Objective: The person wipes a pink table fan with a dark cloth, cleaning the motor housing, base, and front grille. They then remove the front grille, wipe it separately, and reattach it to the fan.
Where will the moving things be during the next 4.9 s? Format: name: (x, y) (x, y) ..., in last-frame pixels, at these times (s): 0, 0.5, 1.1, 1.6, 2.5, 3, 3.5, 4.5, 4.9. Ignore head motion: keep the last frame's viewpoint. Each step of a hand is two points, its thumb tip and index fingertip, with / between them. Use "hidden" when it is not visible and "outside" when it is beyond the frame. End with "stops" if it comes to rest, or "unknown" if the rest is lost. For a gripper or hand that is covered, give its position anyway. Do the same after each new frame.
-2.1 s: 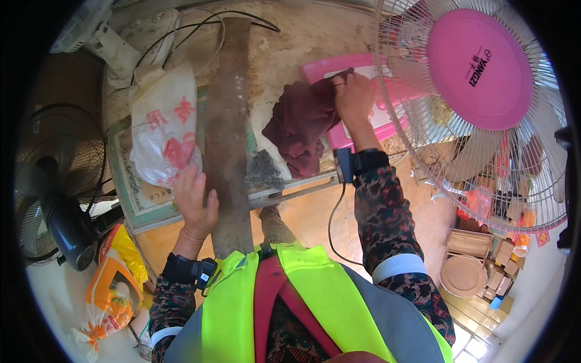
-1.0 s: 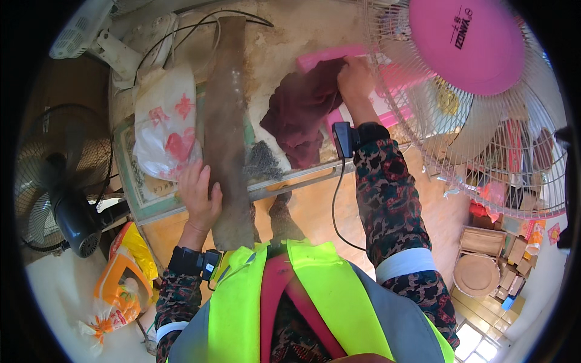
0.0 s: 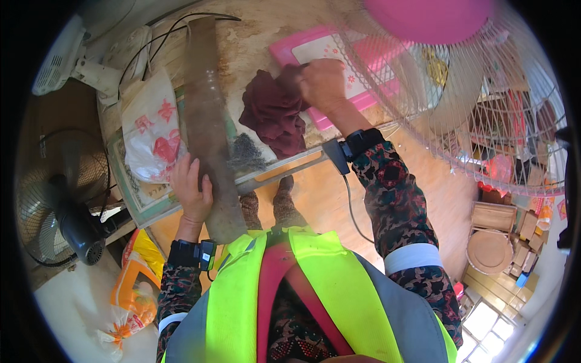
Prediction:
right hand: (295, 81)/(304, 79) (309, 70)/(318, 69) (306, 66)/(311, 66) (287, 73)/(295, 66) (304, 97)/(302, 90) (312, 76)/(317, 69) (313, 73)/(309, 69) (299, 87)/(295, 82) (321, 77)/(319, 72)

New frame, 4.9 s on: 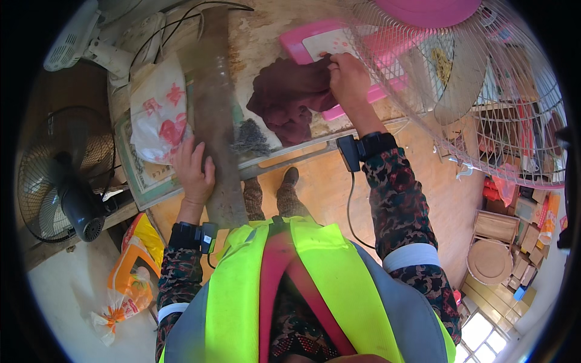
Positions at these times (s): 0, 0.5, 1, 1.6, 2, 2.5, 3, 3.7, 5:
left hand: (207, 158)/(202, 143) (207, 157)/(203, 143) (207, 158)/(202, 143) (291, 98)/(292, 77) (322, 91)/(323, 82) (323, 85)/(325, 76) (312, 92)/(312, 88) (316, 89)/(316, 84) (301, 87)/(306, 73)
right hand: (328, 69)/(327, 64) (306, 96)/(301, 90) (325, 77)/(325, 68) (321, 97)/(317, 91) (336, 86)/(337, 75) (334, 75)/(335, 70) (324, 82)/(323, 77) (326, 79)/(326, 74) (314, 92)/(324, 72)

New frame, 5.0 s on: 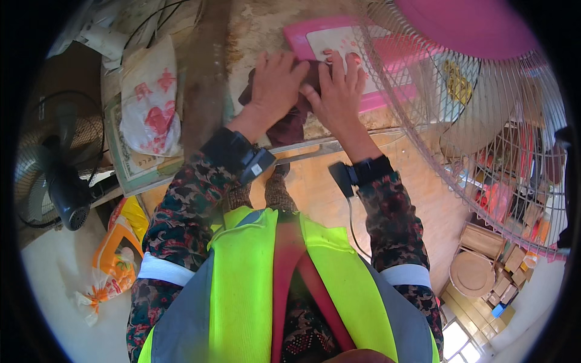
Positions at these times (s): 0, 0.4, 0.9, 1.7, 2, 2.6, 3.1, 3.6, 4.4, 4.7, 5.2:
dark maroon cloth: (285, 102) (281, 95) (281, 92) (310, 96) (301, 99) (307, 94) (316, 102) (315, 118) (348, 127) (405, 78) (302, 111)
left hand: (300, 84)/(307, 70) (299, 108)/(311, 85) (290, 112)/(304, 87) (288, 119)/(302, 95) (279, 121)/(289, 100) (280, 120)/(291, 98) (290, 119)/(304, 88) (287, 105)/(295, 96) (271, 82)/(268, 69) (266, 121)/(263, 109) (263, 107)/(252, 89)
right hand: (313, 91)/(326, 70) (313, 107)/(327, 82) (317, 104)/(329, 82) (348, 88)/(351, 77) (328, 103)/(327, 91) (340, 93)/(340, 86) (351, 107)/(355, 100) (353, 122)/(358, 118) (348, 120)/(370, 104) (412, 80)/(416, 79) (305, 110)/(306, 98)

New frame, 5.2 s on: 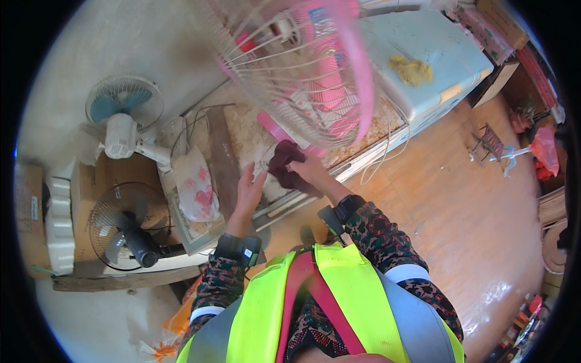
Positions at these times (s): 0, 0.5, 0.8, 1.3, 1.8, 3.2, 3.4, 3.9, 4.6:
dark maroon cloth: (289, 165) (267, 170) (184, 85) (235, 62) (217, 84) (292, 140) (300, 139) (255, 76) (270, 73)
left hand: (262, 172)/(255, 164) (246, 157)/(263, 150) (180, 89)/(180, 75) (238, 57)/(234, 52) (244, 88)/(228, 73) (320, 158)/(311, 152) (314, 157)/(309, 145) (254, 77)/(244, 65) (259, 69)/(262, 64)
right hand: (289, 164)/(290, 155) (289, 203)/(281, 173) (367, 104)/outside (283, 39)/outside (280, 54)/outside (322, 33)/outside (337, 25)/outside (322, 38)/outside (327, 43)/outside

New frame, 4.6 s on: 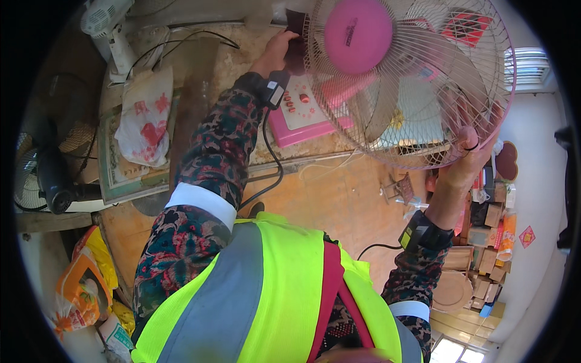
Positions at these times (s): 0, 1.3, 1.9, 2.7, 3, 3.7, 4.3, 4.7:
dark maroon cloth: (296, 44) (301, 109) (360, 151) (401, 158) (408, 77) (491, 71) (303, 58) (509, 41)
left hand: (291, 34)/(294, 31) (301, 95)/(299, 86) (362, 142)/(363, 129) (409, 186)/(429, 187) (404, 94)/(423, 82) (478, 101)/(503, 106) (305, 31)/(310, 21) (507, 57)/(526, 57)
right hand: (467, 126)/(490, 100) (454, 119)/(486, 95) (453, 112)/(482, 88) (466, 106)/(465, 85) (452, 106)/(458, 83) (416, 128)/(466, 92) (416, 130)/(466, 95) (428, 130)/(467, 98)

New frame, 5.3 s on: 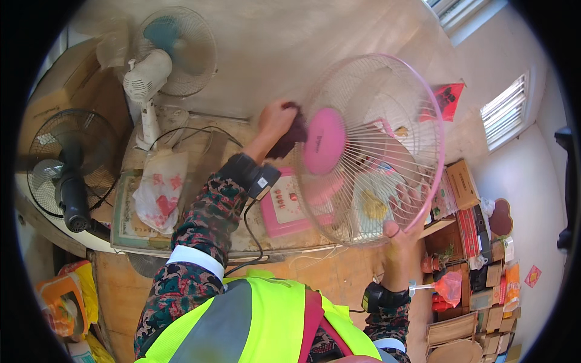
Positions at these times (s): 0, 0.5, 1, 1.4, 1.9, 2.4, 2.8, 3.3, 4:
dark maroon cloth: (290, 130) (373, 61) (290, 150) (343, 48) (295, 169) (341, 52) (314, 112) (288, 172) (296, 223)
left hand: (296, 109)/(298, 104) (398, 70)/(403, 61) (298, 128)/(298, 118) (392, 54)/(393, 45) (301, 147)/(301, 140) (355, 42)/(357, 36) (311, 73)/(317, 68) (290, 166)/(291, 155) (289, 203)/(292, 196)
right hand: (381, 224)/(424, 186) (388, 232)/(424, 189) (385, 232)/(424, 188) (398, 231)/(432, 190) unknown

